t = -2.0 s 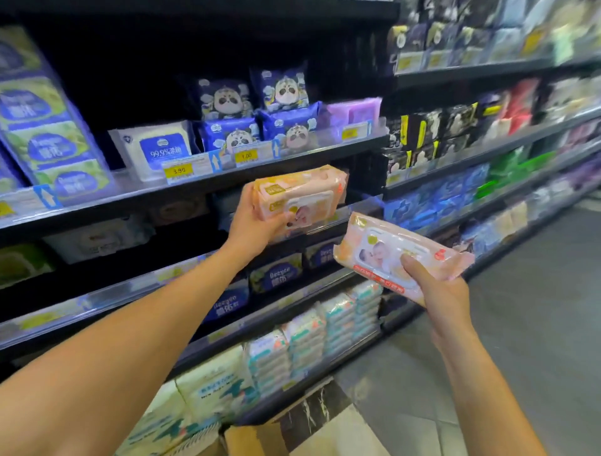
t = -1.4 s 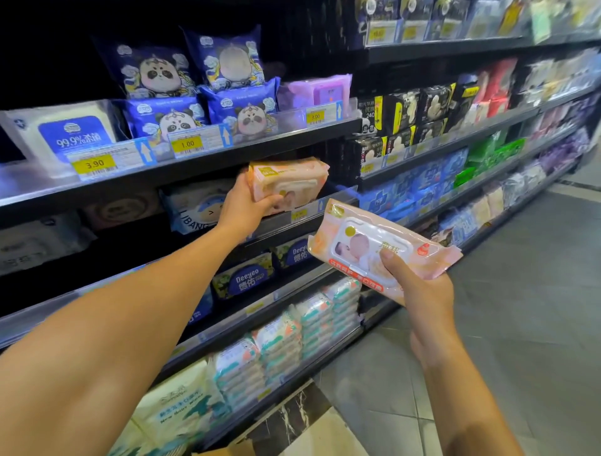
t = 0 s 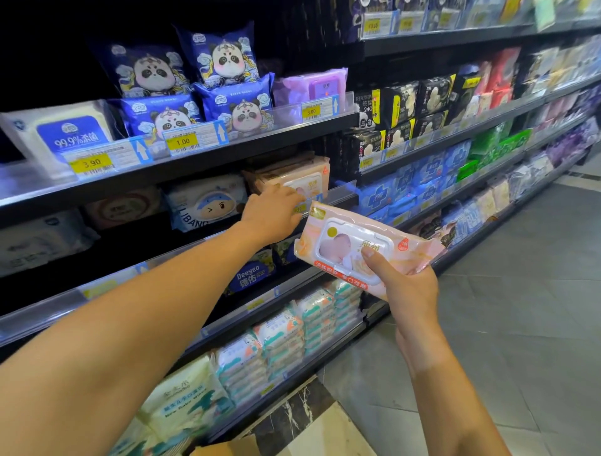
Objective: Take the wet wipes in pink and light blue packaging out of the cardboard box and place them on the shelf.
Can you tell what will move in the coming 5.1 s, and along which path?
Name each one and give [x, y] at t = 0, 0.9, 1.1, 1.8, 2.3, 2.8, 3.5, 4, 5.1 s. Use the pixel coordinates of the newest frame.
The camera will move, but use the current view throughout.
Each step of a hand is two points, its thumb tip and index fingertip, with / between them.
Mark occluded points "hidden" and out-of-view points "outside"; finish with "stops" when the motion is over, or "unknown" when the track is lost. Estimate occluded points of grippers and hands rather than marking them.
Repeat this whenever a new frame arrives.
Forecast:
pink baby wipes pack: [295, 184] [291, 176] [292, 175] [280, 168] stops
pink baby wipes pack: [364, 251] [365, 253] [364, 253] [358, 252] [329, 195] [308, 170] [309, 185] stops
left hand: [300, 212]/[300, 197] [317, 195]/[311, 183] [317, 195]/[311, 183] [295, 205]/[305, 234] [260, 198]/[275, 194] [248, 212]/[265, 175] [264, 208]/[267, 189] [279, 222]/[285, 197] [283, 221]/[283, 196]
right hand: [363, 252]/[384, 243] [367, 251]/[388, 241] [364, 249]/[385, 239] [352, 259]/[377, 246] [321, 202]/[347, 189] [316, 184]/[327, 157] [318, 182]/[334, 155] [302, 209]/[307, 196] [292, 221]/[303, 190]

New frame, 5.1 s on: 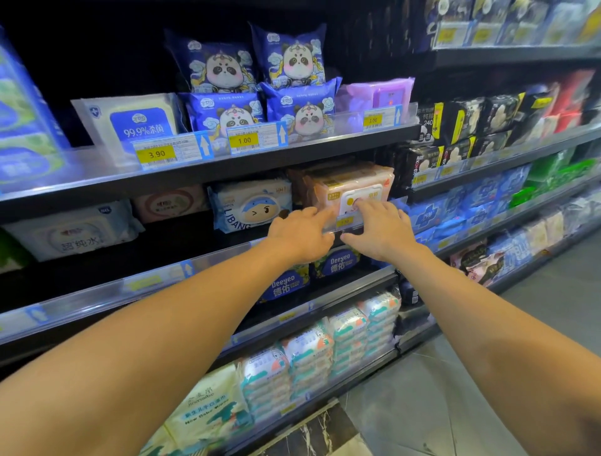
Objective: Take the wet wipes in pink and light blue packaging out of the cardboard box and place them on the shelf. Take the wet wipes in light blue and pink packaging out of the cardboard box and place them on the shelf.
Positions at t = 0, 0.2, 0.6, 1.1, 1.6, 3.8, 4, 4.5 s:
left hand: [333, 232]/[334, 205] [312, 249]/[314, 214] [223, 333]/[228, 282] outside outside outside outside outside
right hand: [341, 233]/[355, 202] [332, 250]/[340, 219] [246, 320]/[253, 273] outside outside outside outside outside

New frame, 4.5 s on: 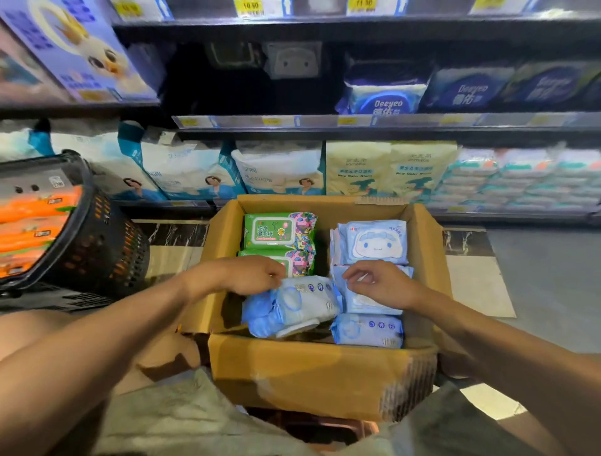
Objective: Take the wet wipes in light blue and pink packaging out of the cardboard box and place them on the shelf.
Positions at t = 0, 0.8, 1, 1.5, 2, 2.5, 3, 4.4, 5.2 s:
blue LIBANG wipes pack: [293, 306] [330, 257] [335, 255] [355, 251] [420, 215] [407, 206] [399, 204] [387, 219] [391, 216]
blue LIBANG wipes pack: [368, 331] [368, 331] [368, 331] [368, 331] [368, 331] [368, 334] [343, 326] [265, 240] [264, 236]
left hand: [279, 280]/[272, 288] [277, 234]/[301, 238] [300, 225]/[320, 241] [334, 246]/[332, 239] [336, 327]/[333, 322] [341, 328]/[335, 333] [321, 320]/[312, 319] [227, 232]/[233, 252] [265, 238]/[256, 241]
right hand: [348, 285]/[343, 280] [357, 253]/[341, 245] [357, 247]/[342, 251] [365, 247]/[366, 243] [426, 217]/[429, 211] [419, 215]/[420, 208] [407, 211]/[410, 198] [396, 218]/[399, 211] [398, 217]/[401, 210]

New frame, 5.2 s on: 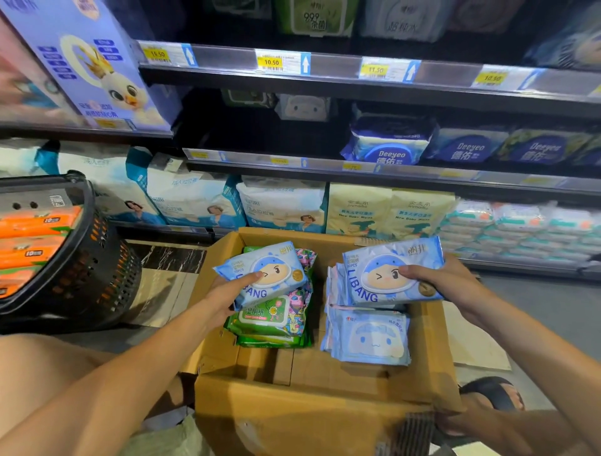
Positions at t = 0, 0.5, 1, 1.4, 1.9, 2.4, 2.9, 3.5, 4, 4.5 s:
blue LIBANG wipes pack: [394, 271] [413, 258] [508, 217] outside outside outside outside outside outside outside
blue LIBANG wipes pack: [263, 274] [288, 254] [377, 203] [517, 117] outside outside outside outside outside outside
left hand: [264, 276]/[254, 277] [291, 257]/[279, 245] [362, 206]/[356, 192] [505, 130]/[475, 104] outside outside outside/[594, 48] [593, 87]/[596, 49] outside outside
right hand: [400, 267]/[402, 259] [419, 257]/[423, 248] [529, 216]/[517, 205] outside outside outside outside outside outside outside

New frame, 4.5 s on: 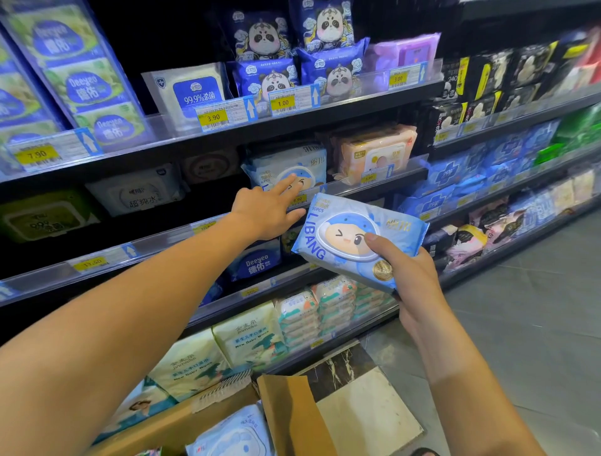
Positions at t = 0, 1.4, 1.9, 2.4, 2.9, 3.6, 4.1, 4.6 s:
blue LIBANG wipes pack: [359, 241] [370, 239] [379, 239] [360, 239] [318, 191] [307, 159] [300, 176] [301, 171]
blue LIBANG wipes pack: [288, 171] [288, 163] [288, 162] [281, 152] stops
left hand: [306, 208]/[302, 177] [328, 203]/[316, 174] [326, 198]/[314, 174] [309, 203]/[317, 219] [257, 194]/[262, 177] [267, 200]/[263, 151] [271, 197]/[259, 162] [284, 215]/[290, 188]
right hand: [362, 240]/[374, 232] [373, 232]/[386, 225] [383, 233]/[395, 226] [363, 241]/[375, 231] [320, 199]/[332, 183] [321, 183]/[337, 149] [317, 182]/[339, 150] [305, 216]/[310, 182]

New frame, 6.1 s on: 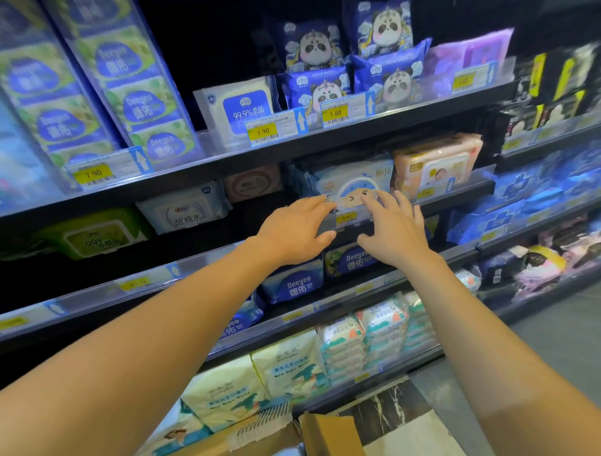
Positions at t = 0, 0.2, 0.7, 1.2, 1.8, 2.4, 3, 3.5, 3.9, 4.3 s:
left hand: [334, 230]/[333, 198] [309, 251]/[307, 211] [157, 419]/[159, 351] outside outside outside outside outside outside outside
right hand: [359, 233]/[364, 192] [350, 246]/[358, 201] [253, 391]/[254, 320] outside outside outside outside outside outside outside

